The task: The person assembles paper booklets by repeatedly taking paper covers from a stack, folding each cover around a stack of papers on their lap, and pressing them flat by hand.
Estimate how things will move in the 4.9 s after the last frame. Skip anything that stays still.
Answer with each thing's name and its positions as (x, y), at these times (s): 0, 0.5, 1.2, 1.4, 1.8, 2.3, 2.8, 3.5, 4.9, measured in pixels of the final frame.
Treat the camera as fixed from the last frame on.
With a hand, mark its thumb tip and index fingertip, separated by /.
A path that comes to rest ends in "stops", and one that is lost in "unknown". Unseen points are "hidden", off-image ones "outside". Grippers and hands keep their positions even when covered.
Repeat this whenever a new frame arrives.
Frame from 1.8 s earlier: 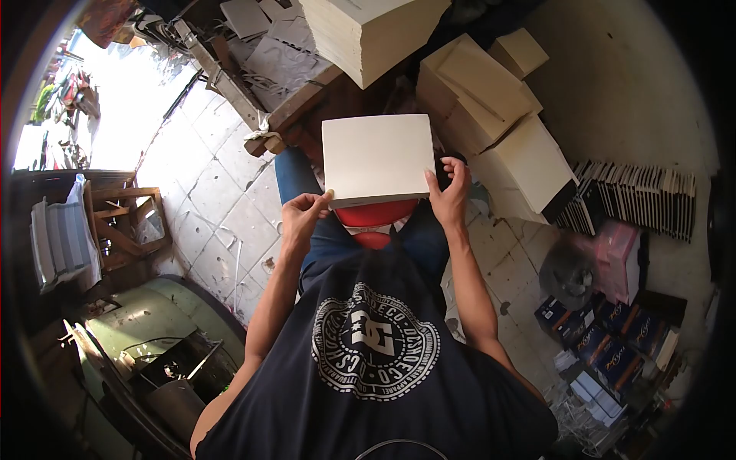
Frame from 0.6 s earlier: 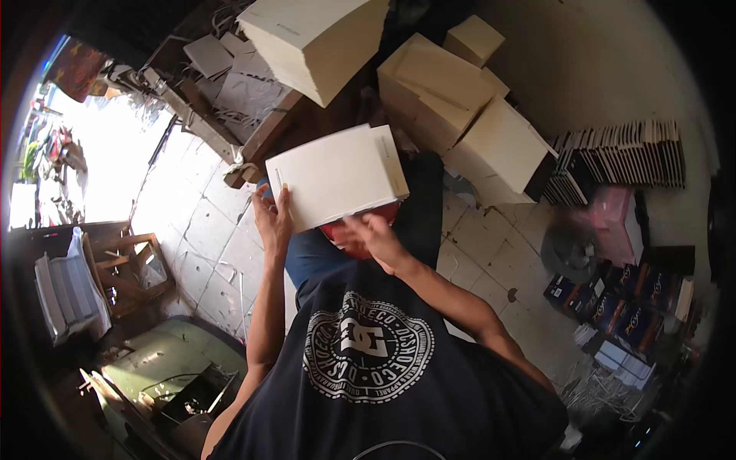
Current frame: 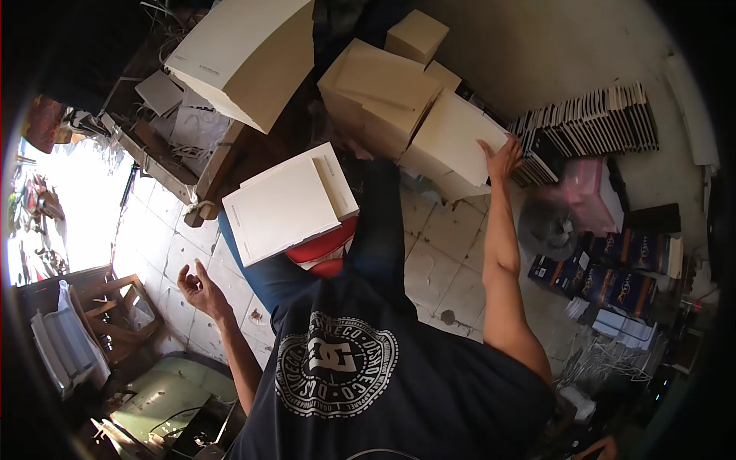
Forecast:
cream folded cover sheet: (460, 138) (345, 277) (320, 265) (425, 206) (308, 158) (277, 205) (278, 206) (274, 209) (274, 213)
left hand: (197, 264)/(190, 264) (387, 266)/(397, 239) (328, 241)/(323, 230) (162, 159)/(156, 155) (190, 216)/(245, 202) (242, 234)/(234, 259) (240, 234)/(238, 257) (242, 237)/(236, 260) (245, 267)/(242, 265)
right hand: (485, 140)/(509, 134) (434, 251)/(432, 240) (371, 243)/(369, 239) (517, 242)/(504, 233) (369, 192)/(368, 175) (323, 210)/(338, 207) (321, 214)/(336, 210) (329, 232)/(343, 224) (330, 230)/(342, 221)

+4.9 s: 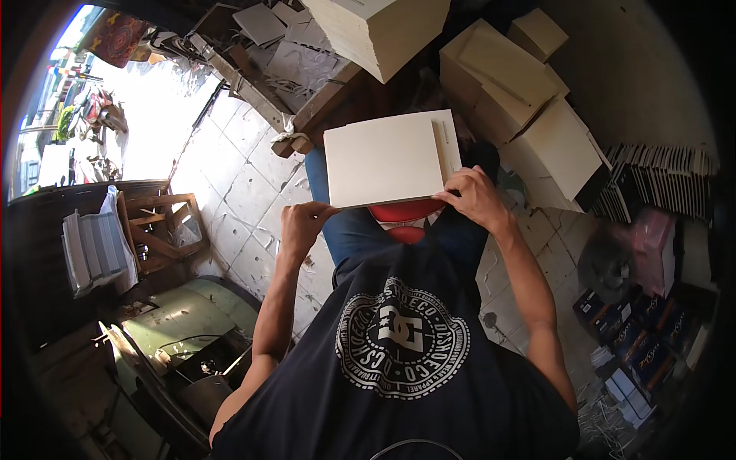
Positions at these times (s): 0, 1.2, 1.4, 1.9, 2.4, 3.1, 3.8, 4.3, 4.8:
cream paper booklet block: (383, 166) (384, 166) (382, 163) (492, 126) (513, 67) (501, 66) stops
cream folded cover sheet: (563, 146) (563, 146) (563, 146) (563, 146) (563, 146) (588, 158) (407, 233) (579, 183) (416, 142)
left hand: (335, 209)/(331, 206) (343, 194)/(347, 218) (341, 192)/(344, 218) (305, 203)/(322, 199) (332, 211)/(327, 200) (470, 219)/(473, 182) (477, 215)/(480, 194) (254, 86)/(220, 85) (357, 209)/(351, 207)
right hand: (437, 197)/(451, 192) (419, 231)/(423, 187) (417, 209)/(422, 167) (541, 152)/(538, 117) (514, 108)/(526, 88) (613, 184)/(619, 182) (480, 207)/(477, 202) (620, 266)/(624, 247) (467, 164)/(467, 163)

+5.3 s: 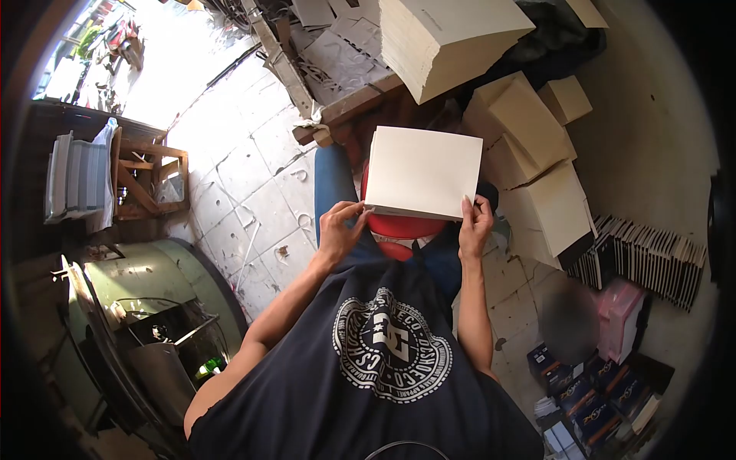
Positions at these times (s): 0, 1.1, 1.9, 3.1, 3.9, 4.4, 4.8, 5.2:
cream paper booklet block: (421, 175) (421, 175) (421, 175) (406, 166) (399, 176) stops
cream folded cover sheet: (557, 208) (557, 208) (557, 208) (557, 208) (564, 207) (584, 229) (465, 248) (426, 249)
left hand: (367, 211)/(365, 201) (369, 198)/(365, 209) (369, 198)/(364, 207) (352, 199)/(354, 189) (340, 178)/(329, 173) (441, 214)/(444, 174) (496, 249)/(518, 228) (480, 237)/(485, 228)
right hand: (466, 199)/(467, 198) (462, 197)/(464, 207) (463, 199)/(470, 208) (428, 200)/(434, 184) (574, 228)/(597, 230) (602, 269)/(608, 269) (523, 265)/(516, 252) (493, 250)/(494, 248)

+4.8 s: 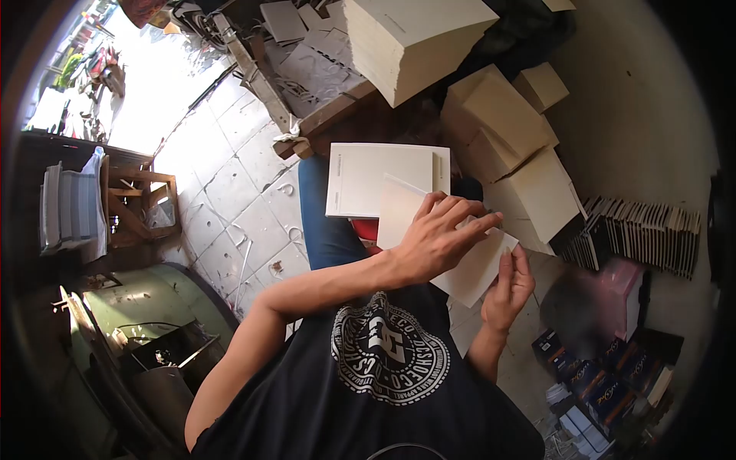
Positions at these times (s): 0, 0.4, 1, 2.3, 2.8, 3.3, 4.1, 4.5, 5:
cream folded cover sheet: (446, 242) (407, 246) (520, 194) (388, 179) stops
left hand: (478, 239)/(497, 215) (460, 229)/(463, 219) (323, 121)/(330, 151) (344, 180)/(329, 198) (345, 182)/(328, 199) (344, 182)/(327, 200) (333, 218)/(326, 213) stops
right hand: (508, 252)/(500, 240) (476, 240)/(476, 238) (559, 254)/(565, 233) (424, 200)/(436, 206) (425, 207)/(438, 210) (425, 223)/(438, 221) stops

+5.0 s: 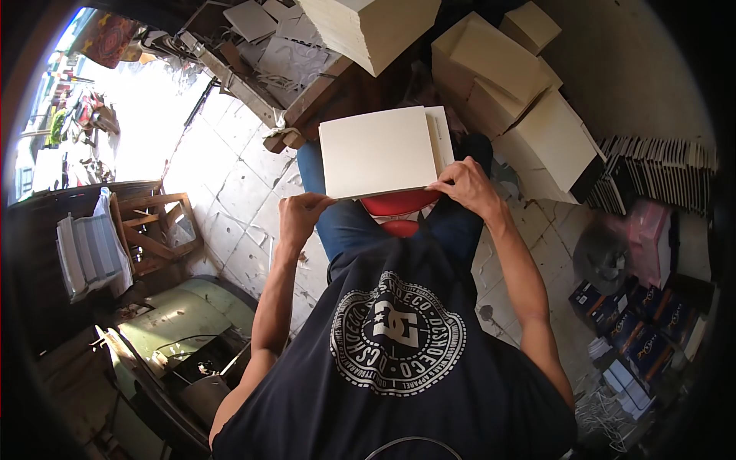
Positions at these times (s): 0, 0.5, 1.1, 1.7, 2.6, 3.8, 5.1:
cream paper booklet block: (378, 155) (378, 155) (379, 156) (501, 45) (497, 56) stops
cream folded cover sheet: (558, 138) (558, 138) (558, 138) (558, 138) (564, 139) (379, 218) (448, 115)
left hand: (331, 201)/(327, 199) (337, 190)/(339, 211) (335, 185)/(337, 211) (307, 188)/(316, 192) (360, 182)/(356, 179) (425, 172)/(424, 154) (322, 159)/(324, 163)
right hand: (430, 190)/(444, 185) (435, 190)/(446, 184) (418, 219)/(426, 175) (541, 71)/(539, 48) (584, 148)/(603, 152) (440, 181)/(429, 181) (502, 159)/(500, 155)

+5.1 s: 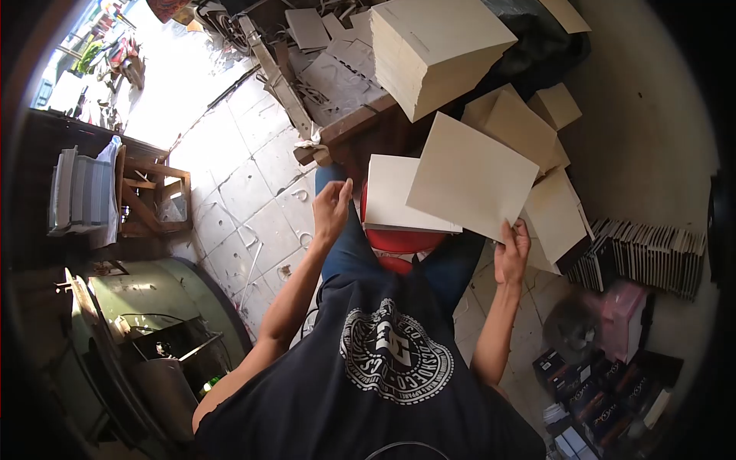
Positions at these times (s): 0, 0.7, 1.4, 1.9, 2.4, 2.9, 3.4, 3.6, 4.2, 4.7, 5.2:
cream paper booklet block: (393, 192) (393, 192) (393, 192) (393, 192) (393, 192) (417, 196) (403, 182) (420, 169) (407, 196) stops
cream folded cover sheet: (471, 176) (417, 190) (415, 189) (418, 191) (419, 191) (421, 192) hidden hidden hidden hidden hidden
cream folded cover sheet: (558, 215) (558, 215) (558, 215) (558, 215) (558, 215) (558, 215) (558, 215) (558, 215) (556, 214) (529, 245) (418, 271)
left hand: (350, 184)/(349, 188) (366, 224)/(363, 220) (367, 217)/(363, 224) (368, 216)/(363, 224) (370, 216)/(365, 224) (368, 216)/(364, 225) (348, 212)/(354, 207) (371, 205)/(361, 190) (350, 193)/(339, 188) (474, 257)/(487, 220) (473, 259)/(484, 240)
right hand: (506, 222)/(505, 219) (456, 213)/(456, 215) (456, 211)/(461, 219) (454, 214)/(462, 222) (453, 216)/(463, 221) (414, 249)/(431, 218) (423, 213)/(427, 193) (439, 206)/(431, 204) (569, 227)/(594, 233) (573, 274)/(576, 270) (481, 254)/(478, 251)

